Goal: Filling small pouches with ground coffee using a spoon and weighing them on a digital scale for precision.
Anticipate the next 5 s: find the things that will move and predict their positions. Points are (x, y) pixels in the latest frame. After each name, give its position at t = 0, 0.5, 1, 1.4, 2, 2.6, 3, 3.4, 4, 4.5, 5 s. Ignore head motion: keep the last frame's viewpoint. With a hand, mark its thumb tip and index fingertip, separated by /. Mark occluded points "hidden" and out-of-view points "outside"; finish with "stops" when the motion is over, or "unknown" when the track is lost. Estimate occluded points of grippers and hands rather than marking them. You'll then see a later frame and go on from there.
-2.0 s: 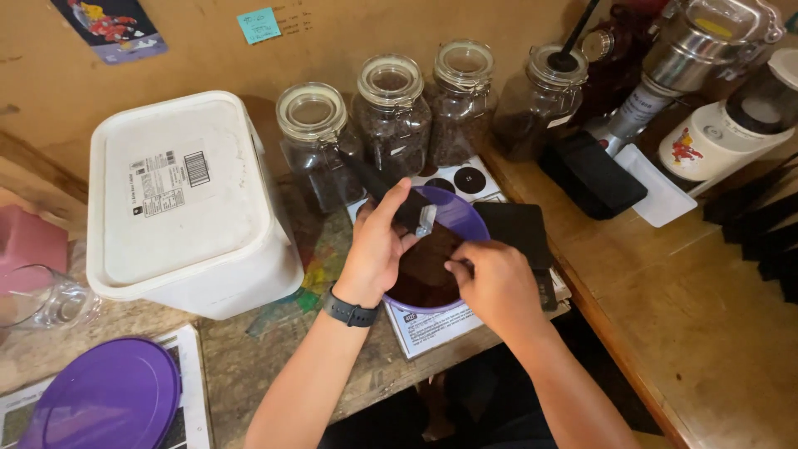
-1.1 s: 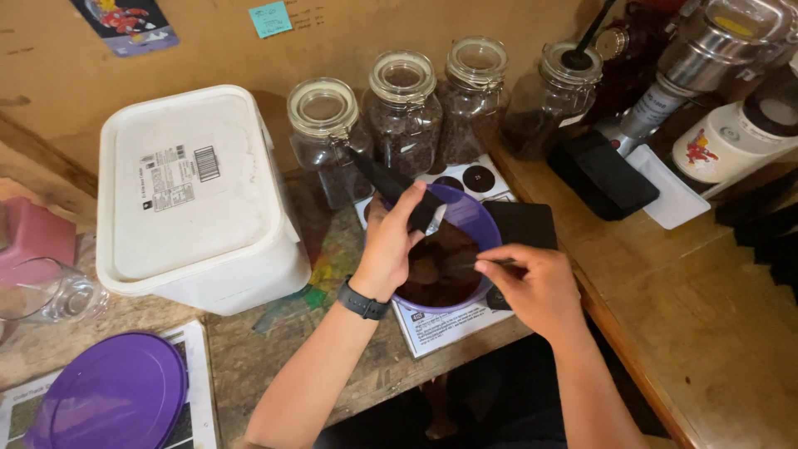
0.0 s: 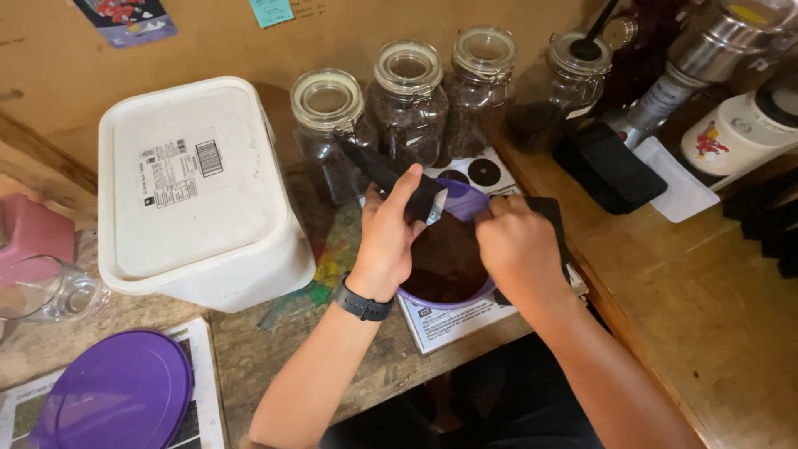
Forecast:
small black foil-lined pouch: (393, 178) (397, 179) (396, 176) (400, 181) (411, 195) (412, 197) (410, 199) (421, 208) (398, 196) stops
black spoon: (472, 248) (471, 242) (455, 254) (478, 258) (499, 233) (463, 226) (496, 223) (538, 218) (480, 246) (446, 261) (485, 252)
left hand: (418, 166)/(389, 175) (428, 158)/(389, 172) (428, 159)/(391, 171) (431, 164)/(398, 172) (435, 177)/(418, 186) (428, 182)/(425, 193) (422, 182)/(435, 196) (399, 188)/(430, 191) (376, 173)/(407, 177) (381, 171)/(409, 175) (385, 174)/(407, 173)
right hand: (492, 230)/(493, 235) (493, 244)/(493, 251) (480, 258)/(474, 265) (502, 253)/(490, 251) (528, 241)/(519, 236) (481, 232)/(462, 230) (547, 241)/(517, 240) (599, 246)/(576, 248) (478, 246)/(477, 250) (458, 255)/(454, 262) (514, 255)/(503, 250)

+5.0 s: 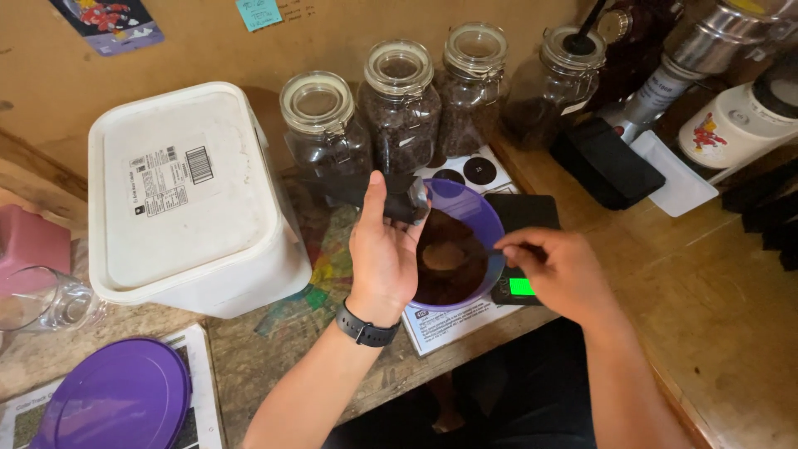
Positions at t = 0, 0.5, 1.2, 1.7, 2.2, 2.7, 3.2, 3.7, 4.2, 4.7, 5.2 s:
small black foil-lined pouch: (387, 196) (391, 205) (402, 208) (401, 207) (388, 196) (388, 195) (386, 194) (388, 196) (376, 195) (375, 194) (383, 197)
black spoon: (480, 253) (498, 233) (466, 224) (497, 220) (459, 244) (436, 259) (449, 257) (482, 256) (488, 258) (490, 257) (502, 243)
left hand: (375, 178)/(399, 177) (410, 186)/(411, 195) (420, 197)/(422, 204) (394, 188)/(422, 189) (371, 180)/(400, 174) (376, 178)/(403, 173) (375, 178)/(403, 172) (380, 180)/(400, 177) (382, 179)/(394, 182) (386, 181)/(395, 178) (396, 182)/(401, 189)
right hand: (509, 256)/(497, 252) (534, 239)/(524, 233) (485, 227)/(468, 229) (557, 239)/(529, 237) (477, 233)/(463, 230) (447, 255)/(451, 266) (465, 252)/(460, 256) (506, 255)/(498, 254) (516, 260)/(507, 256) (517, 260)/(509, 257) (537, 247)/(530, 242)

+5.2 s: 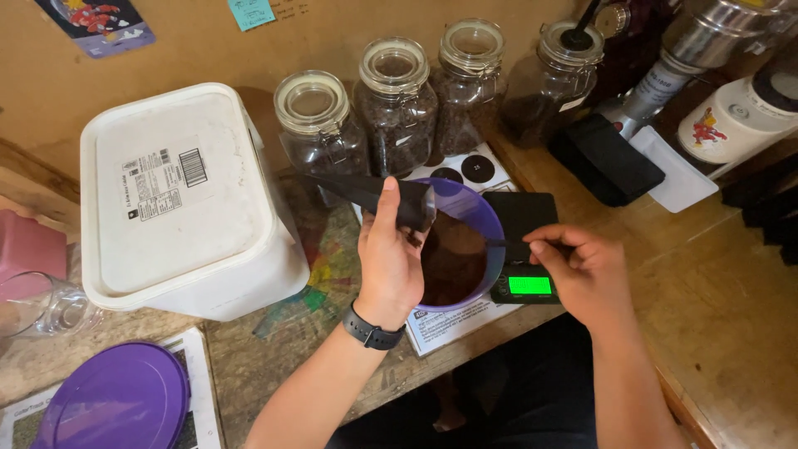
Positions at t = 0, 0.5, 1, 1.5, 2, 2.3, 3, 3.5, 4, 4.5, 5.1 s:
small black foil-lined pouch: (379, 197) (392, 207) (390, 207) (394, 207) (403, 208) (414, 214) (425, 216) (452, 198) (462, 197) (460, 203) (460, 213)
black spoon: (500, 242) (481, 228) (457, 224) (511, 234) (476, 253) stops
left hand: (391, 182)/(398, 189) (411, 194)/(416, 196) (402, 191)/(413, 198) (397, 191)/(416, 193) (399, 193)/(431, 193) (403, 198)/(441, 191) (390, 197)/(435, 203) (414, 170)/(430, 179) (426, 262)/(459, 223) (449, 216)/(430, 183) (442, 205)/(443, 203)
right hand: (535, 246)/(529, 240) (505, 235)/(494, 232) (499, 239)/(474, 235) (546, 244)/(535, 241) (463, 233)/(462, 226) (465, 232)/(463, 228) (484, 222)/(477, 227) (506, 205)/(500, 213) (518, 211)/(510, 217) (524, 215)/(515, 223) (503, 215)/(499, 213)

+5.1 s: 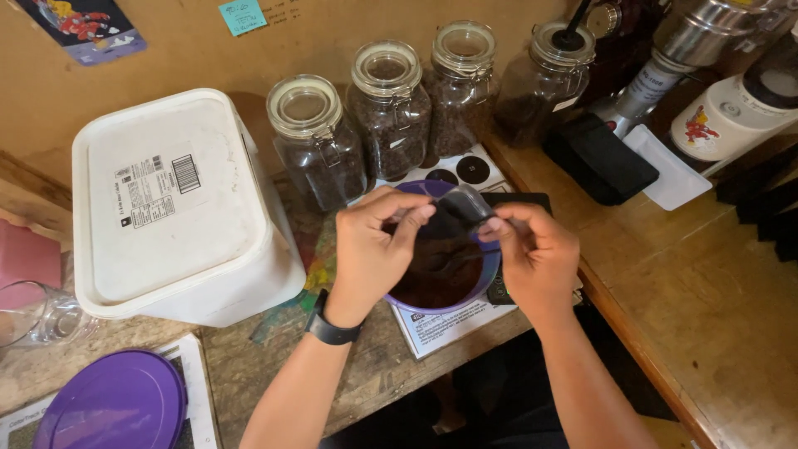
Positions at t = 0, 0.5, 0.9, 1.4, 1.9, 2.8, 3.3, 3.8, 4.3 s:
small black foil-lined pouch: (453, 215) (451, 216) (453, 206) (454, 197) (459, 208) (528, 183) (502, 208) (471, 241) (503, 233)
left hand: (434, 207)/(436, 205) (423, 200)/(424, 199) (418, 206)/(420, 207) (422, 228)/(420, 223) (424, 225)/(425, 216) (404, 229)/(449, 186) (441, 237)/(458, 219) (455, 260)/(463, 215) (444, 249)/(458, 220)
right hand: (496, 216)/(492, 214) (484, 221)/(481, 221) (484, 224)/(483, 219) (484, 223)/(481, 228) (487, 226)/(484, 235) (535, 219)/(538, 224) (521, 232)/(520, 239) (491, 238)/(482, 244) (531, 240)/(523, 236)

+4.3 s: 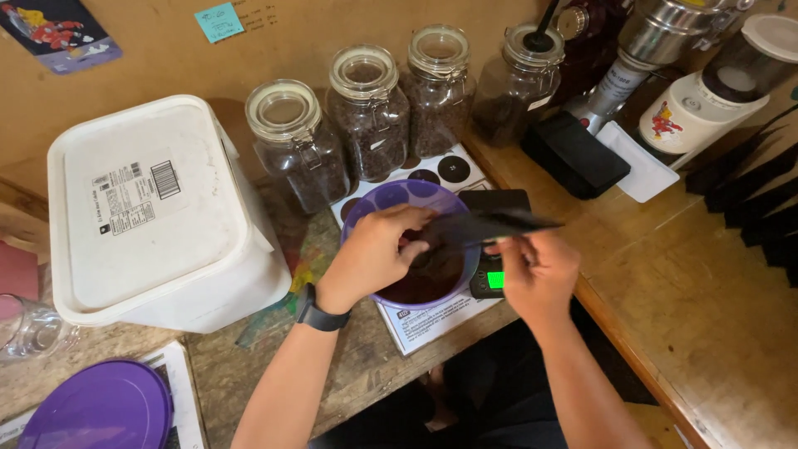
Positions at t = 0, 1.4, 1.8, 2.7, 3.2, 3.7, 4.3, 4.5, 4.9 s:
small black foil-lined pouch: (480, 227) (519, 195) (520, 194) (509, 216) (479, 257) (451, 243) (432, 239) (487, 210) (529, 202)
left hand: (424, 244)/(436, 216) (400, 233)/(440, 238) (412, 236)/(439, 239) (448, 252)/(449, 191) (459, 254)/(468, 231) (445, 259)/(430, 181) (461, 248)/(403, 197) (466, 250)/(433, 186) (439, 226)/(436, 206)
right hand: (507, 232)/(499, 229) (517, 227)/(539, 211) (526, 225)/(543, 214) (527, 229)/(525, 228) (486, 238)/(482, 244) (479, 246)/(475, 250) (468, 245)/(466, 253) (514, 232)/(515, 240) (545, 215)/(549, 225)

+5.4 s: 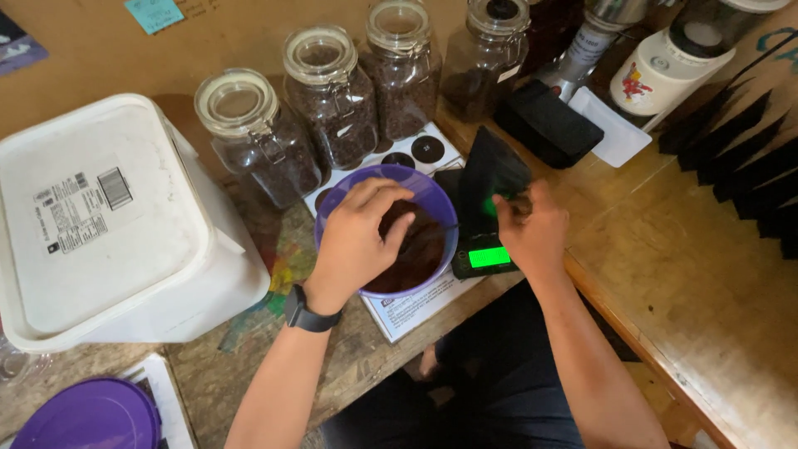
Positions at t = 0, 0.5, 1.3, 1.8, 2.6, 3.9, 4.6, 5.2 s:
small black foil-lined pouch: (491, 175) (492, 173) (490, 173) (464, 203) (405, 238) (360, 193) (369, 203) (366, 204)
black spoon: (441, 229) (441, 229) (441, 229) (441, 229) (441, 229) (441, 229) (419, 232) (442, 228)
left hand: (407, 212)/(412, 197) (378, 218)/(401, 228) (412, 231)/(420, 229) (462, 262)/(394, 162) (443, 275)/(396, 184) (408, 233)/(350, 142) (406, 241)/(369, 149) (402, 240)/(367, 154)
right hand: (494, 195)/(516, 200) (490, 199)/(517, 193) (496, 198)/(511, 203) (468, 232)/(485, 236) (426, 258)/(424, 250) (464, 217)/(478, 208) (405, 237)/(410, 232) (465, 238)/(458, 232)

